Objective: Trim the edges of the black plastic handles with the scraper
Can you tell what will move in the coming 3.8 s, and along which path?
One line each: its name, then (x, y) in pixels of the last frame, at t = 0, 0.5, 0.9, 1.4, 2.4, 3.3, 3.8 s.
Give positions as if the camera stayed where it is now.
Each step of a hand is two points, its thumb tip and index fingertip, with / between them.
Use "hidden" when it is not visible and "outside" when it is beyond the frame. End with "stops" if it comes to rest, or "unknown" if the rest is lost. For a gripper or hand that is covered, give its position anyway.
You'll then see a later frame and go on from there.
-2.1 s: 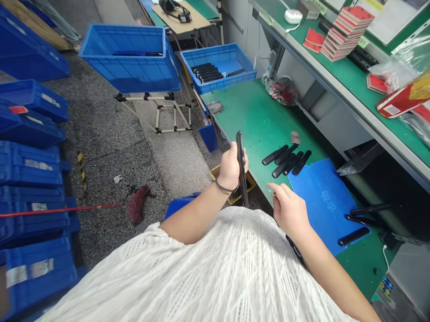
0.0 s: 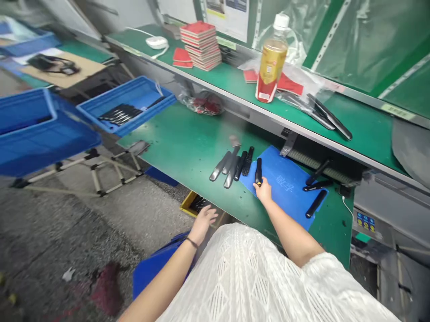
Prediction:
yellow-handled scraper: (259, 184) (247, 168) (254, 183) (269, 214) (205, 247) (153, 257) (180, 215)
black plastic handle: (259, 173) (238, 158) stops
black plastic handle: (318, 172) (318, 172) (319, 171) (252, 193) (198, 228) (156, 244) (150, 255)
left hand: (215, 212)/(212, 207) (197, 260)/(196, 260) (232, 239)/(225, 229) (254, 209)/(245, 195) (178, 209)/(195, 212) (127, 234)/(143, 236) (127, 249)/(154, 251)
right hand: (254, 183)/(259, 182) (246, 170)/(252, 169) (318, 173)/(319, 175) (258, 214)/(260, 211) (190, 244)/(188, 242) (143, 251)/(141, 252) (159, 219)/(163, 210)

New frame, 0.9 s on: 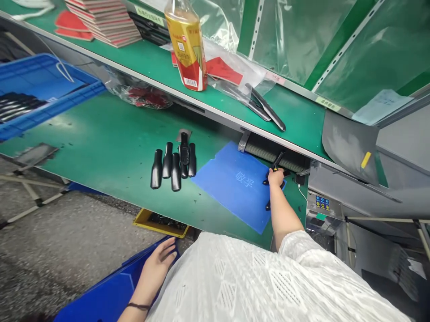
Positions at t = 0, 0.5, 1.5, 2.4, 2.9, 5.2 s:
yellow-handled scraper: (204, 185) (213, 218) (84, 291) outside (28, 255) outside
black plastic handle: (276, 164) (199, 196) (107, 256) (14, 300) outside outside
left hand: (177, 253)/(173, 241) (185, 218)/(181, 201) (50, 241)/(90, 238) outside outside outside
right hand: (273, 166)/(275, 168) (197, 221)/(205, 216) (60, 291)/(54, 291) outside outside/(1, 252) outside

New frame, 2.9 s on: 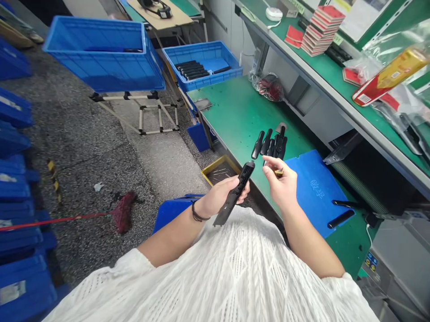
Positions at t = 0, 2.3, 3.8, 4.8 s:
yellow-handled scraper: (277, 172) (287, 168) (268, 191) (282, 186)
black plastic handle: (234, 193) (240, 197) (227, 169) (242, 194)
left hand: (241, 179)/(248, 191) (245, 169)/(255, 168) (215, 147)/(227, 148) (235, 178)/(234, 188)
right hand: (262, 168)/(260, 163) (244, 187)/(266, 178) (233, 203)/(250, 205) (236, 214)/(252, 192)

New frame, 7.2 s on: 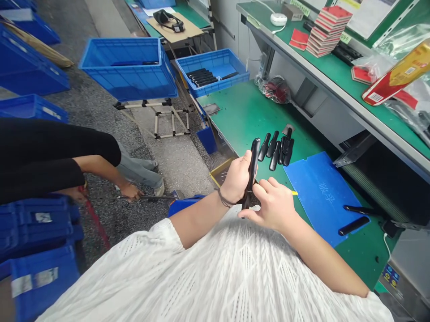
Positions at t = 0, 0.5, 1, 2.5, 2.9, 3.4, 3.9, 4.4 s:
yellow-handled scraper: (288, 192) (283, 196) (265, 190) (301, 181) (308, 177) (318, 172) (317, 183) (297, 187)
black plastic handle: (251, 174) (241, 165) (241, 165) (254, 182) (254, 178) (252, 193) (254, 195) (255, 187)
left hand: (250, 146)/(250, 167) (231, 138)/(239, 152) (223, 143)/(224, 146) (251, 167)/(242, 181) (259, 171)/(251, 186) (267, 181)/(258, 196) (272, 174)/(258, 190) (266, 156)/(257, 179)
right hand: (237, 215)/(260, 199) (240, 201)/(258, 201) (251, 185)/(252, 184) (251, 186)/(274, 189) (266, 183)/(277, 178) (265, 187)/(292, 183) (270, 181)/(291, 186) (256, 190)/(274, 195)

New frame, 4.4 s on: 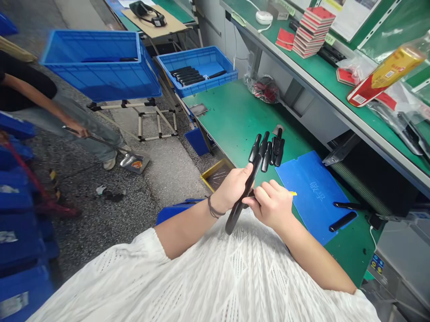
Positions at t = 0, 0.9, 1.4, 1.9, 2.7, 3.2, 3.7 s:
yellow-handled scraper: (288, 193) (304, 177) (315, 166) (296, 176) (279, 185) (291, 223) (318, 236)
black plastic handle: (244, 194) (248, 192) (247, 199) (233, 204) (239, 197) (280, 181) (294, 185)
left hand: (254, 161)/(246, 186) (261, 180)/(245, 193) (263, 187)/(246, 199) (254, 168)/(244, 192) (248, 164)/(244, 184) (284, 172)/(270, 188) (302, 174)/(284, 183)
right hand: (245, 198)/(264, 201) (269, 187)/(276, 172) (265, 195)/(290, 187) (293, 179)/(279, 162) (284, 190)/(275, 169) (292, 226)/(289, 213) (313, 234)/(312, 229)

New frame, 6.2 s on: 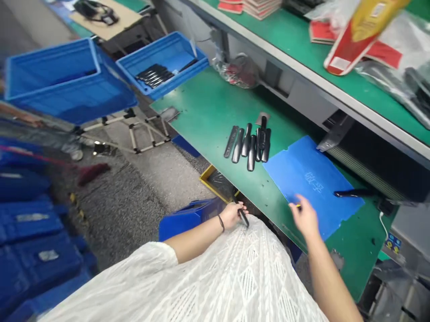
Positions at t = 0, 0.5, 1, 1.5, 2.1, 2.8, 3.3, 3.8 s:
yellow-handled scraper: (298, 207) (322, 193) (279, 235) (248, 234) (193, 231) (188, 234) (201, 198) (215, 186)
black plastic handle: (352, 192) (342, 189) (268, 196) (232, 209) (167, 209) (151, 211) (171, 217) (189, 229)
left hand: (245, 205)/(245, 204) (227, 206)/(226, 207) (249, 187)/(257, 185) (226, 195)/(234, 199) (145, 194)/(158, 187) (124, 197)/(146, 181) (153, 200)/(172, 194) (169, 206)/(194, 199)
right hand: (292, 205)/(298, 197) (327, 187)/(329, 195) (279, 220)/(281, 217) (225, 212)/(226, 210) (183, 234)/(179, 223) (180, 231)/(170, 226) (195, 205)/(197, 202) (166, 222)/(200, 197)

